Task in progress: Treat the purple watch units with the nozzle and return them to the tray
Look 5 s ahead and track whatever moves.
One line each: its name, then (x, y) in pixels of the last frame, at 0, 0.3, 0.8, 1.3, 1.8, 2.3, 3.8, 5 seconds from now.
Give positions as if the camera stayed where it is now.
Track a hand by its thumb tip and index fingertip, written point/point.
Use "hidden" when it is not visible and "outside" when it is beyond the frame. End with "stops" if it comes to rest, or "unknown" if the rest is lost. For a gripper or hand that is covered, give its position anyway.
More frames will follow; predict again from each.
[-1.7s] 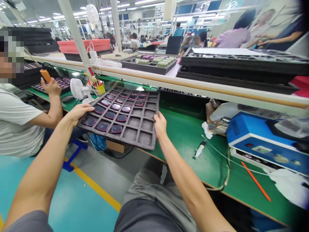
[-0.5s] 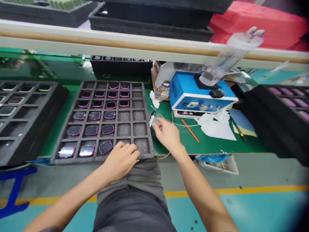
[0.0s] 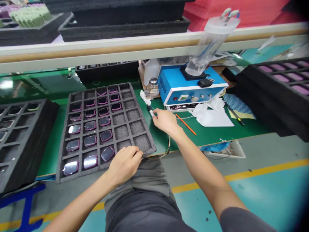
dark gray foam compartment tray: (103, 128) (106, 128) (106, 119) stops
thin clear tube with nozzle: (186, 117) (186, 117) (172, 111) (186, 122) (175, 107) (175, 113) (175, 116) (170, 114)
purple watch unit: (116, 107) (116, 107) (116, 107) (116, 107) (122, 113) (135, 114) (134, 112) (134, 111)
left hand: (140, 157)/(140, 158) (145, 160)/(144, 155) (132, 130)/(136, 121) (151, 122)/(150, 122) (117, 113)/(119, 111) (136, 115)/(134, 109) stops
right hand: (155, 117)/(154, 114) (158, 112)/(158, 109) (166, 112)/(163, 110) (167, 121)/(160, 119) (148, 100)/(147, 100) (147, 105)/(144, 104) (143, 108)/(142, 108) (143, 106)/(141, 106)

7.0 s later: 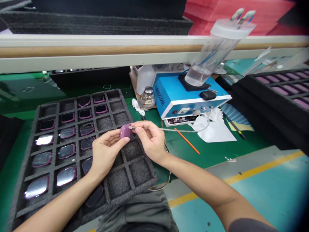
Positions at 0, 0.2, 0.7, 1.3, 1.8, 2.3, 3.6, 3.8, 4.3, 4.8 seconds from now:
thin clear tube with nozzle: (170, 130) (170, 130) (170, 131) (170, 131) (170, 131) (171, 130) (178, 121) (179, 129) (170, 131) (168, 132)
purple watch unit: (126, 131) (126, 131) (126, 132) (126, 132) (126, 131) (126, 131) (141, 168) stops
purple watch unit: (101, 109) (101, 109) (101, 109) (101, 109) (101, 109) (101, 109) (106, 112) (107, 112) (120, 131) (123, 131)
right hand: (137, 129)/(135, 127) (137, 129)/(135, 128) (137, 129)/(135, 128) (137, 129)/(135, 128) (137, 129)/(134, 128) (137, 130)/(134, 128) (151, 122)/(146, 121) (150, 124)/(144, 123) (141, 130)/(138, 128) (140, 129)/(137, 127)

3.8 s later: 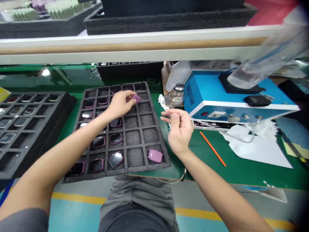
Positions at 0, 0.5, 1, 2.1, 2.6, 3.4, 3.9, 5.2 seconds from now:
thin clear tube with nozzle: (207, 124) (195, 124) (192, 125) (193, 122) (196, 122) (197, 122) (197, 122) (205, 124)
purple watch unit: (136, 99) (146, 116) (149, 116) (149, 116) (149, 115) (149, 115) (150, 115) (155, 132)
left hand: (137, 102)/(139, 99) (150, 118)/(145, 113) (152, 121)/(146, 118) (153, 123)/(146, 118) (153, 121)/(146, 117) (153, 122)/(145, 117) (155, 122)/(146, 118) (155, 140)/(157, 125)
right hand: (175, 114)/(169, 113) (165, 118)/(162, 116) (164, 117)/(161, 116) (164, 117)/(161, 115) (162, 116)/(160, 114) (163, 116)/(159, 114) (163, 116)/(159, 114) (170, 111)/(168, 111)

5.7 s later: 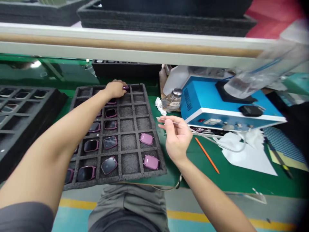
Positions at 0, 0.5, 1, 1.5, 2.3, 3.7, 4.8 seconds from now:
thin clear tube with nozzle: (199, 133) (195, 135) (185, 133) (183, 132) (183, 132) (195, 129) (197, 129)
purple watch unit: (125, 88) (145, 124) (146, 124) (145, 124) (144, 124) (150, 120) (151, 120)
left hand: (126, 90)/(127, 87) (148, 129)/(145, 122) (149, 128)/(149, 120) (150, 129)/(149, 121) (149, 128)/(149, 120) (149, 125)/(147, 118) (149, 125)/(147, 117)
right hand: (167, 119)/(164, 119) (160, 124)/(158, 122) (157, 125)/(154, 123) (157, 125)/(154, 123) (157, 124)/(155, 123) (157, 121)/(154, 120) (156, 121)/(153, 120)

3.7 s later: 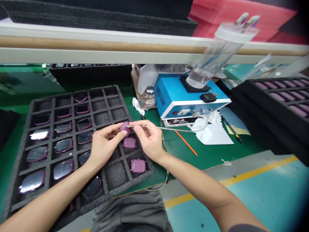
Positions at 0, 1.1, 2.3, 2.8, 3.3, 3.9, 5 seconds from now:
thin clear tube with nozzle: (169, 129) (171, 129) (176, 151) (172, 143) stops
purple watch unit: (126, 128) (126, 128) (110, 129) (110, 135) (111, 140) (114, 143) (122, 144)
left hand: (129, 132)/(126, 124) (128, 131)/(126, 123) (109, 131)/(111, 125) (131, 150)/(133, 142) (129, 142)/(128, 138) (133, 148)/(126, 145) (131, 144)/(131, 134)
right hand: (135, 127)/(132, 126) (134, 127)/(132, 126) (138, 132)/(136, 134) (142, 129)/(145, 137) (137, 141)/(134, 141) (136, 144)/(133, 148) (149, 141)/(147, 142)

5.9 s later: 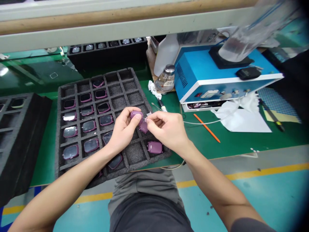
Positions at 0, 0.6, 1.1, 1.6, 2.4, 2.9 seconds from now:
thin clear tube with nozzle: (193, 123) (193, 123) (193, 123) (188, 115) (182, 110) (179, 109)
purple watch unit: (136, 116) (135, 119) (134, 119) (130, 114) (137, 108) (138, 108)
left hand: (143, 115)/(141, 113) (139, 116)/(141, 119) (138, 111)/(136, 116) (137, 115)/(133, 108) (141, 113)/(137, 106) (141, 114)/(137, 106)
right hand: (148, 121)/(145, 123) (137, 126)/(142, 120) (152, 126)/(155, 125) (189, 112)/(187, 110) (153, 103)/(151, 103) (151, 107)/(148, 105)

